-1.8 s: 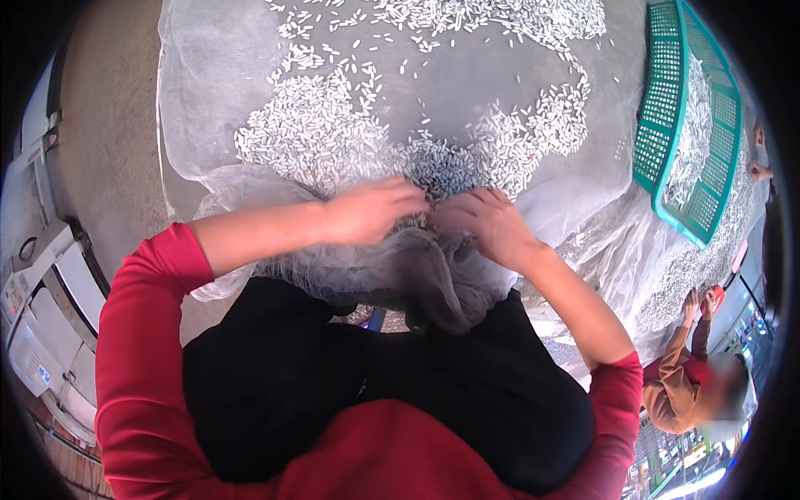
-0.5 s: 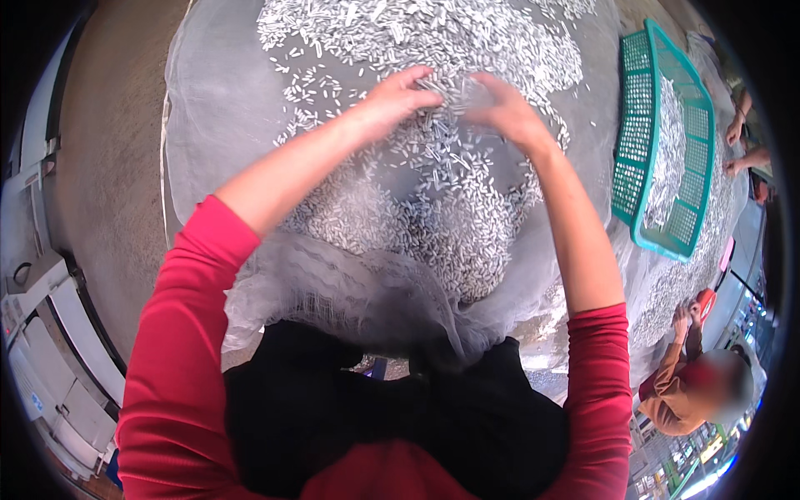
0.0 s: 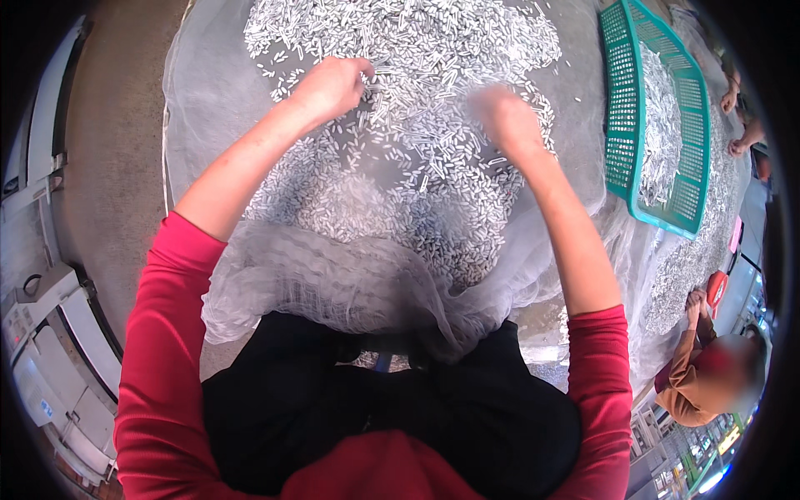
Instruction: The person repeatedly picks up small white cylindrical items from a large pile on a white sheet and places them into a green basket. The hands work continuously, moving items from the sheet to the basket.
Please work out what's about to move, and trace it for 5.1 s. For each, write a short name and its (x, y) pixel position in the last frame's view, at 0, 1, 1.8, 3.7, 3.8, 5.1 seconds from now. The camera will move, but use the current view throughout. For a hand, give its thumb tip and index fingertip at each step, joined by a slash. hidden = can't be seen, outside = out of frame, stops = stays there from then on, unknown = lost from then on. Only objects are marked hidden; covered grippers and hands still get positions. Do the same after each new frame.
left hand: (355, 85)/(369, 75) (260, 231)/(266, 223) (269, 236)/(275, 226) (259, 237)/(266, 225) (260, 237)/(266, 225) (294, 241)/(302, 231)
right hand: (482, 109)/(469, 95) (486, 79)/(491, 75) (495, 106)/(496, 96) (483, 97)/(481, 97) (479, 99)/(479, 98) (544, 113)/(540, 108)

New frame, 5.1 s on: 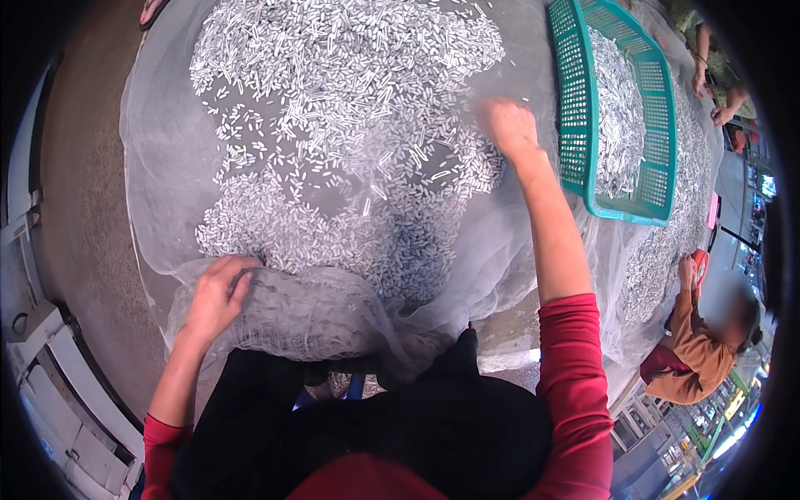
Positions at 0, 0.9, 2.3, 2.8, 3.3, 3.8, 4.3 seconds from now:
small bunch of white cylindrical sticks: hidden (504, 132) (452, 131) (497, 140) (492, 131) (481, 145) (483, 166)
small bunch of white cylindrical sticks: hidden hidden (350, 123) (381, 94) (391, 95) (383, 94) (412, 152)
left hand: (246, 276)/(253, 265) (259, 274)/(268, 264) (352, 102)/(362, 112) (382, 100)/(377, 93) (379, 102)/(382, 96) (381, 95)/(386, 97) (414, 162)/(414, 155)
right hand: (491, 118)/(487, 114) (496, 125)/(496, 119) (434, 120)/(434, 126) (506, 130)/(497, 123) (487, 132)/(491, 128) (471, 147)/(470, 142) (482, 151)/(476, 151)

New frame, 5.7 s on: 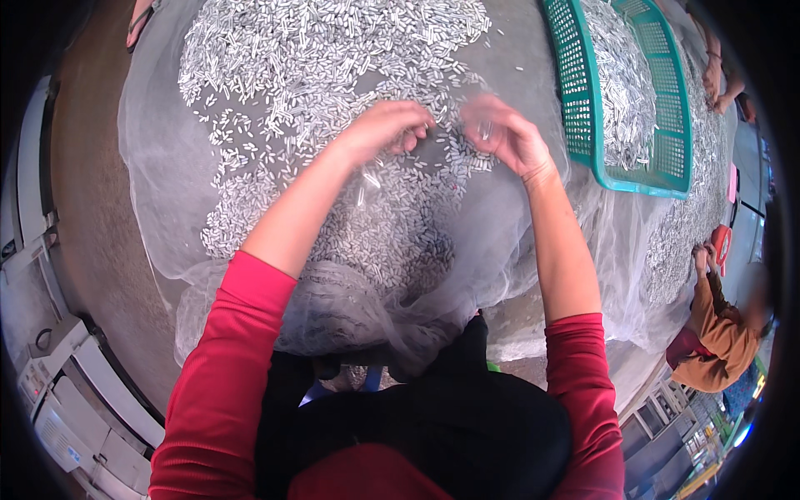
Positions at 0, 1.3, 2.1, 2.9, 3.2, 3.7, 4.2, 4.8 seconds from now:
small bunch of white cylindrical sticks: (484, 129) (469, 124) (392, 146) (347, 103) (343, 105) (384, 96) (368, 81) (354, 89)
small bunch of white cylindrical sticks: (418, 129) (370, 140) (346, 142) (305, 136) (292, 139) (300, 127) (289, 129) (282, 117)
left hand: (422, 120)/(431, 123) (376, 146)/(370, 140) (347, 153)/(349, 145) (309, 142)/(302, 137) (301, 135)/(301, 131) (310, 129)/(300, 128) (301, 127)/(297, 128) (288, 118)/(288, 110)
right hand: (486, 114)/(468, 109) (459, 115)/(446, 114) (378, 127)/(371, 123) (334, 115)/(341, 107) (335, 104)/(338, 107) (369, 73)/(365, 73) (360, 87)/(365, 81) (348, 89)/(352, 88)

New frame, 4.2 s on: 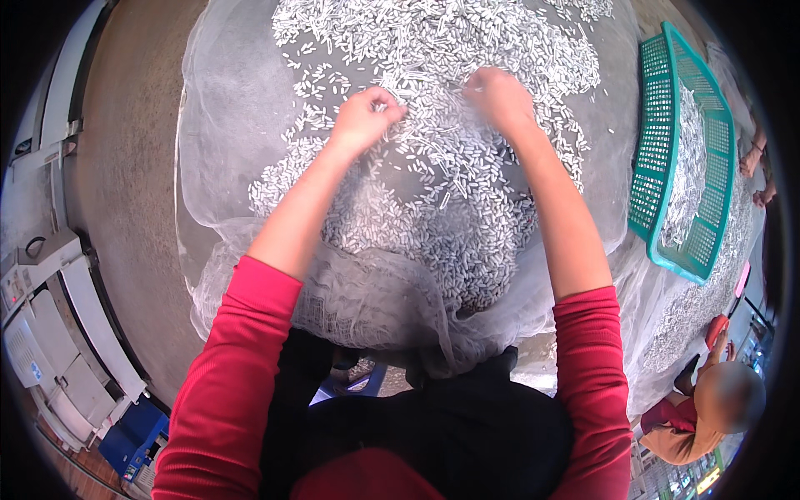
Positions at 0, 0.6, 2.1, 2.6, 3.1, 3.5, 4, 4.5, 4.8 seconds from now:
small bunch of white cylindrical sticks: (476, 90) (467, 94) (476, 143) (483, 164) (475, 146) (460, 123) (459, 126) (483, 112) (451, 120)
small bunch of white cylindrical sticks: (385, 107) (380, 93) (392, 131) (386, 139) (386, 128) (394, 129) (406, 134) (434, 144) (426, 140)
left hand: (399, 110)/(392, 109) (387, 96)/(389, 88) (413, 136)/(407, 134) (383, 139)/(389, 138) (400, 117)/(396, 125) (402, 135)/(394, 129) (412, 136)/(424, 129) (439, 155)/(440, 147) (431, 150)/(426, 142)
right hand: (467, 93)/(472, 88) (463, 92)/(463, 91) (464, 144)/(478, 146) (477, 147)/(470, 139) (459, 145)/(464, 139) (463, 126)/(454, 116) (465, 126)/(458, 118) (477, 122)/(472, 113) (455, 122)/(450, 113)

